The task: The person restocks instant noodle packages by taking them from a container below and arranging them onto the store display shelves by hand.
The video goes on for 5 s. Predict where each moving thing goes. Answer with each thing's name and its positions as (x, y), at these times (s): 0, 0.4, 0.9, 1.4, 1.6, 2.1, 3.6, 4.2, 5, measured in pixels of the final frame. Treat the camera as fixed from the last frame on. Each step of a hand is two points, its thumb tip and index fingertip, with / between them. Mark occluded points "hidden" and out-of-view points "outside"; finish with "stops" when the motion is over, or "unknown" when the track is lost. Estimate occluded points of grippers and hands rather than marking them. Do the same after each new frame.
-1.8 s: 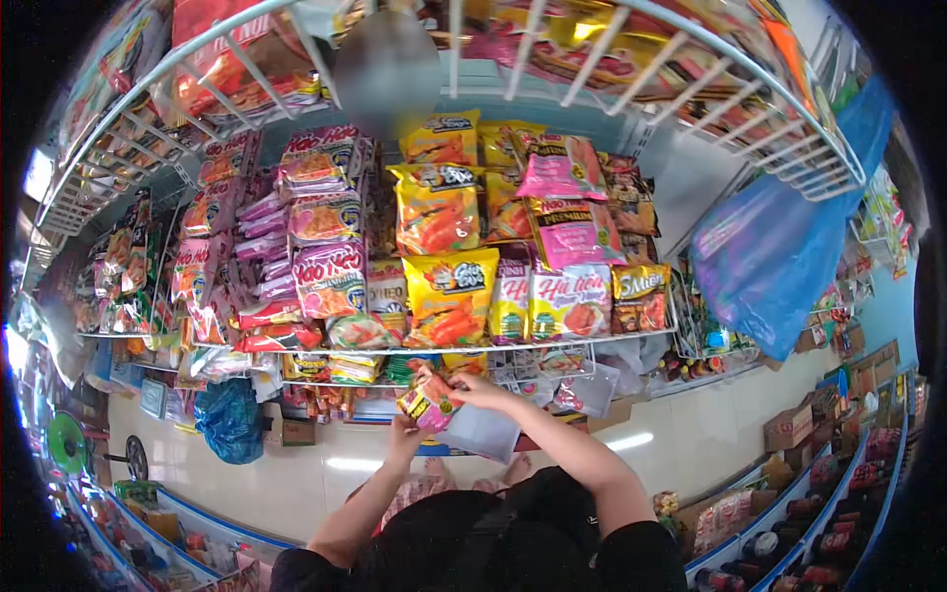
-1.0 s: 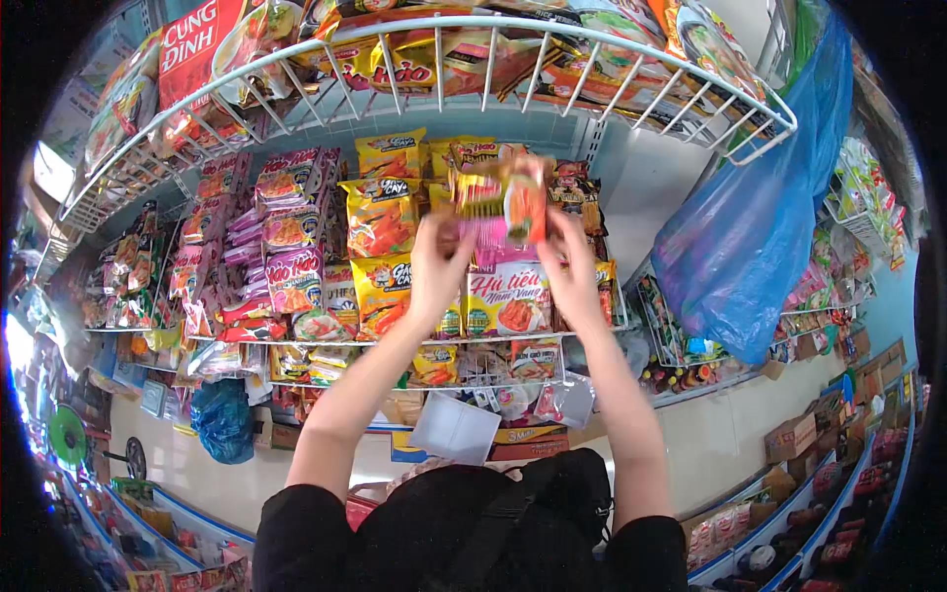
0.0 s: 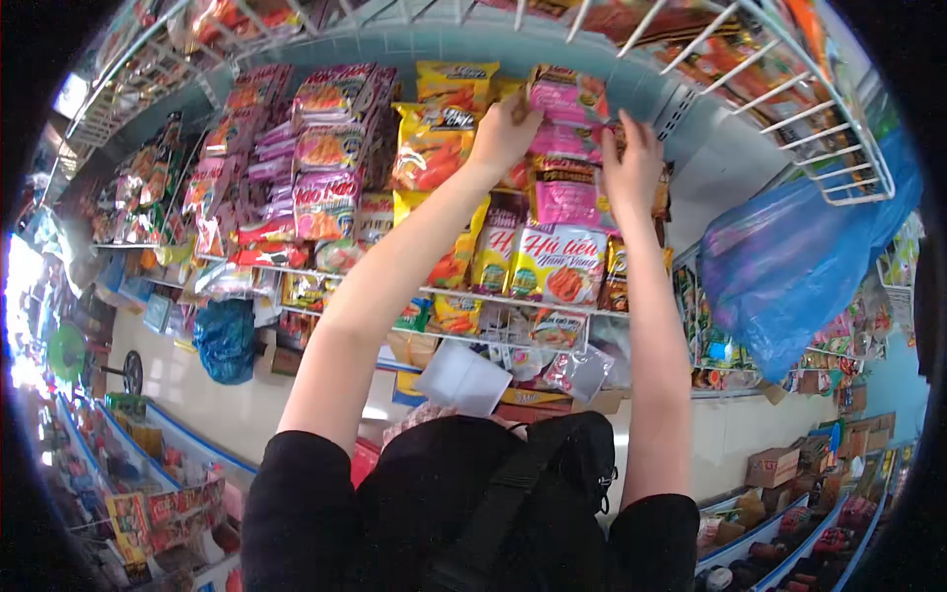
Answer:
pink Hao Hao Premium noodle packet: hidden hidden hidden hidden hidden (442, 373) (573, 163) (563, 160) (567, 156)
left hand: (541, 113)/(533, 106) (412, 312)/(419, 295) (397, 293)/(398, 289) (402, 292)/(401, 287) (399, 290)/(397, 285) (425, 385)/(413, 374) (568, 185)/(556, 139) (556, 192)/(557, 152) (395, 312)/(403, 283)
right hand: (606, 134)/(619, 117) (480, 328)/(462, 308) (425, 275)/(434, 272) (435, 278)/(442, 273) (426, 275)/(432, 271) (472, 385)/(472, 364) (590, 174)/(625, 141) (575, 181)/(588, 145) (492, 330)/(475, 300)

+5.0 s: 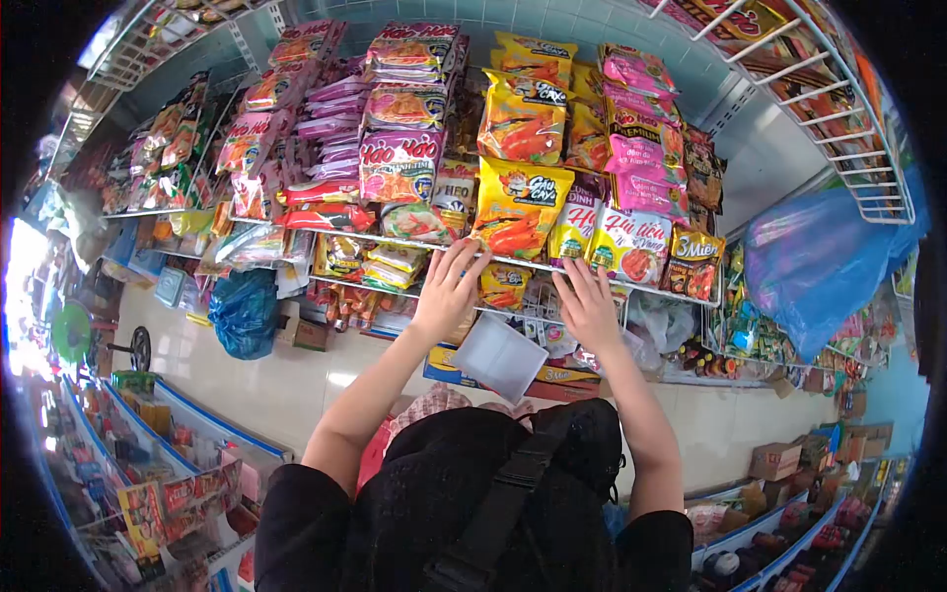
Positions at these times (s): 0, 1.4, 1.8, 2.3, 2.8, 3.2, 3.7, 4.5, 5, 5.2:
yellow Gau Cay noodle packet: (505, 286) (511, 297) (528, 271) (530, 201) (525, 201) (526, 206) (524, 205) (521, 213) stops
left hand: (470, 283)/(487, 252) (504, 307)/(491, 287) (495, 288)/(477, 244) (516, 218)/(492, 169) (513, 219)/(488, 175) (506, 247)/(493, 206) (507, 253)/(500, 214) (507, 312)/(507, 290) (488, 290)/(486, 290) (499, 290)/(497, 291)
right hand: (567, 304)/(557, 274) (528, 318)/(539, 297) (566, 310)/(572, 275) (548, 212)/(580, 181) (546, 210)/(576, 181) (560, 244)/(576, 208) (547, 256)/(556, 223) (538, 308)/(542, 298) (506, 293)/(511, 287) (514, 290)/(516, 295)

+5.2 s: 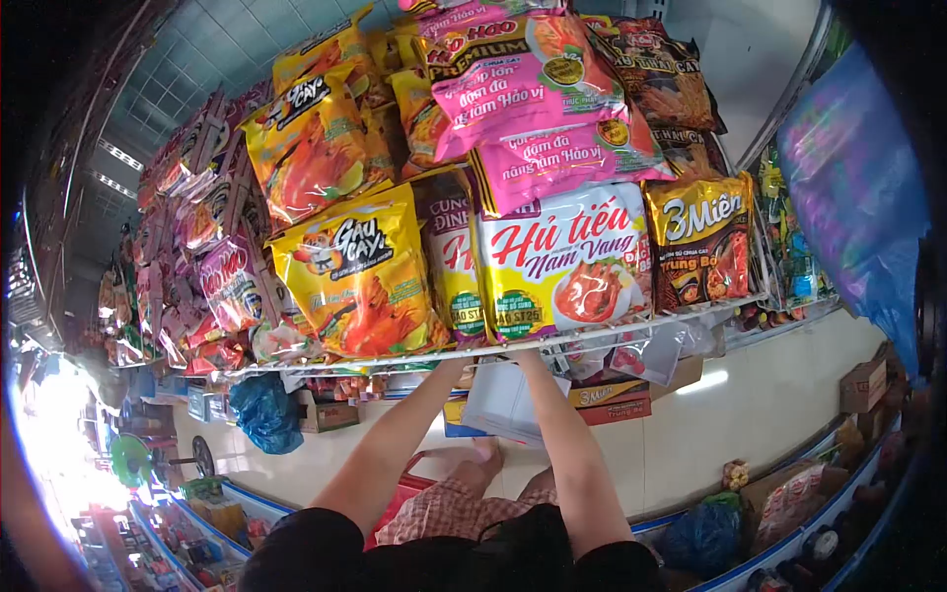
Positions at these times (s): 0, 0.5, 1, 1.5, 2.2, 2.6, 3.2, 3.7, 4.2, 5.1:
yellow Gau Cay noodle packet: hidden (495, 397) (320, 336) (332, 132) (298, 151) (295, 152) (303, 154) stops
pink Hao Hao Premium noodle packet: hidden hidden hidden hidden hidden hidden hidden hidden (527, 459) outside
left hand: (479, 334)/(478, 334) (477, 399)/(482, 400) (292, 402)/(245, 344) (271, 179)/(240, 150) (249, 231)/(182, 198) (261, 248)/(207, 203) (467, 340)/(463, 320) (476, 350)/(463, 326) (505, 472)/(495, 448) (455, 14)/(403, 12)
right hand: (496, 329)/(502, 333) (505, 386)/(522, 382) (355, 408)/(353, 296) (323, 162)/(361, 92) (299, 211)/(314, 109) (310, 263)/(272, 191) (497, 329)/(505, 317) (506, 336)/(512, 329) (596, 426)/(593, 409) outside

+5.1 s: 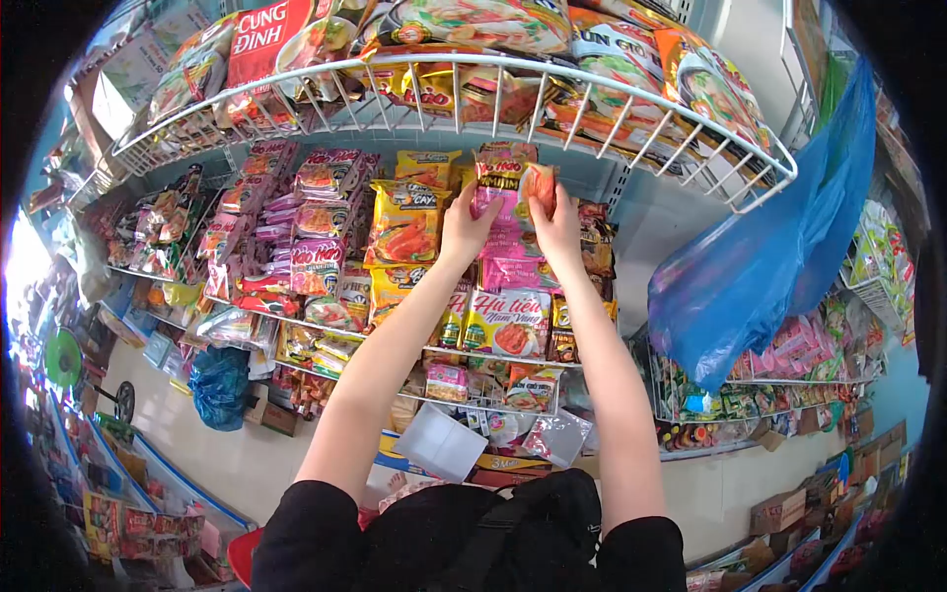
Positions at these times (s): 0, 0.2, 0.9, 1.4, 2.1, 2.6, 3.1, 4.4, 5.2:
pink Hao Hao Premium noodle packet: (447, 380) (447, 380) hidden hidden (449, 408) (483, 398) (516, 168) (506, 169) (506, 169)
left hand: (499, 205)/(481, 187) (493, 208)/(475, 177) (458, 371)/(469, 350) (430, 403)/(433, 394) (425, 417)/(428, 394) (473, 437)/(448, 411) (506, 196)/(478, 172) (432, 355)/(440, 335) (439, 382)/(435, 370)
right hand: (532, 198)/(553, 183) (526, 208)/(549, 183) (517, 365)/(514, 347) (475, 385)/(479, 383) (478, 401)/(471, 399) (513, 418)/(523, 404) (546, 178)/(554, 171) (542, 378)/(539, 356) (467, 380)/(472, 381)

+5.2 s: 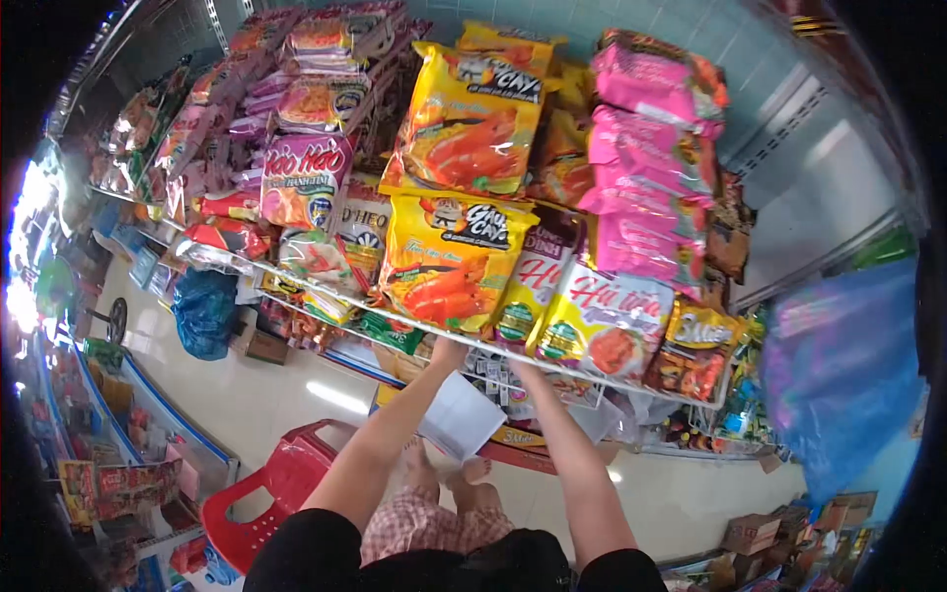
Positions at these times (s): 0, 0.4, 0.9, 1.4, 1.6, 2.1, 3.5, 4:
yellow Gau Cay noodle packet: hidden hidden (447, 437) (502, 419) (531, 269) (501, 250) (496, 271) (502, 263)
left hand: (464, 346)/(461, 328) (467, 331)/(463, 316) (424, 454)/(412, 434) (454, 470)/(428, 423) (462, 359)/(429, 299) (470, 326)/(417, 267) (428, 364)/(424, 335) (370, 381)/(365, 355)
right hand: (503, 352)/(507, 352) (505, 348)/(513, 345) (481, 463)/(496, 431) (553, 461)/(576, 419) (578, 357)/(622, 300) (523, 324)/(563, 275) (526, 372)/(532, 338) (567, 410)/(568, 384)

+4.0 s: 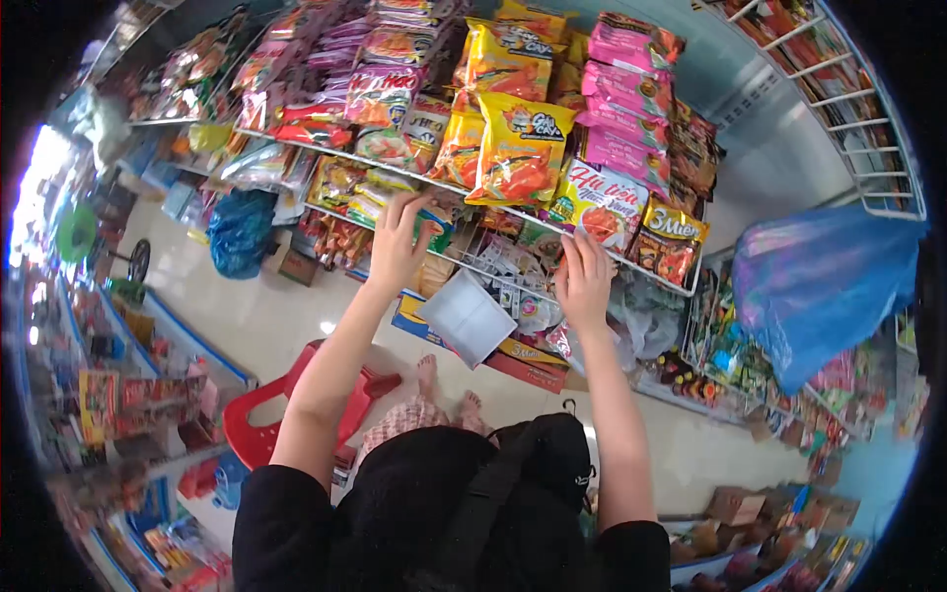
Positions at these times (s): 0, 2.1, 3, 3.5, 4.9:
red plastic chair: (293, 407) (362, 469) hidden hidden hidden
purple-pink Hao Hao noodle packet: outside outside outside outside (495, 246)
left hand: (424, 228)/(425, 204) (341, 512)/(325, 518) (359, 356)/(353, 326) outside (473, 254)/(469, 227)
right hand: (566, 265)/(566, 237) (597, 392)/(591, 375) (474, 396)/(474, 386) outside (504, 261)/(516, 250)

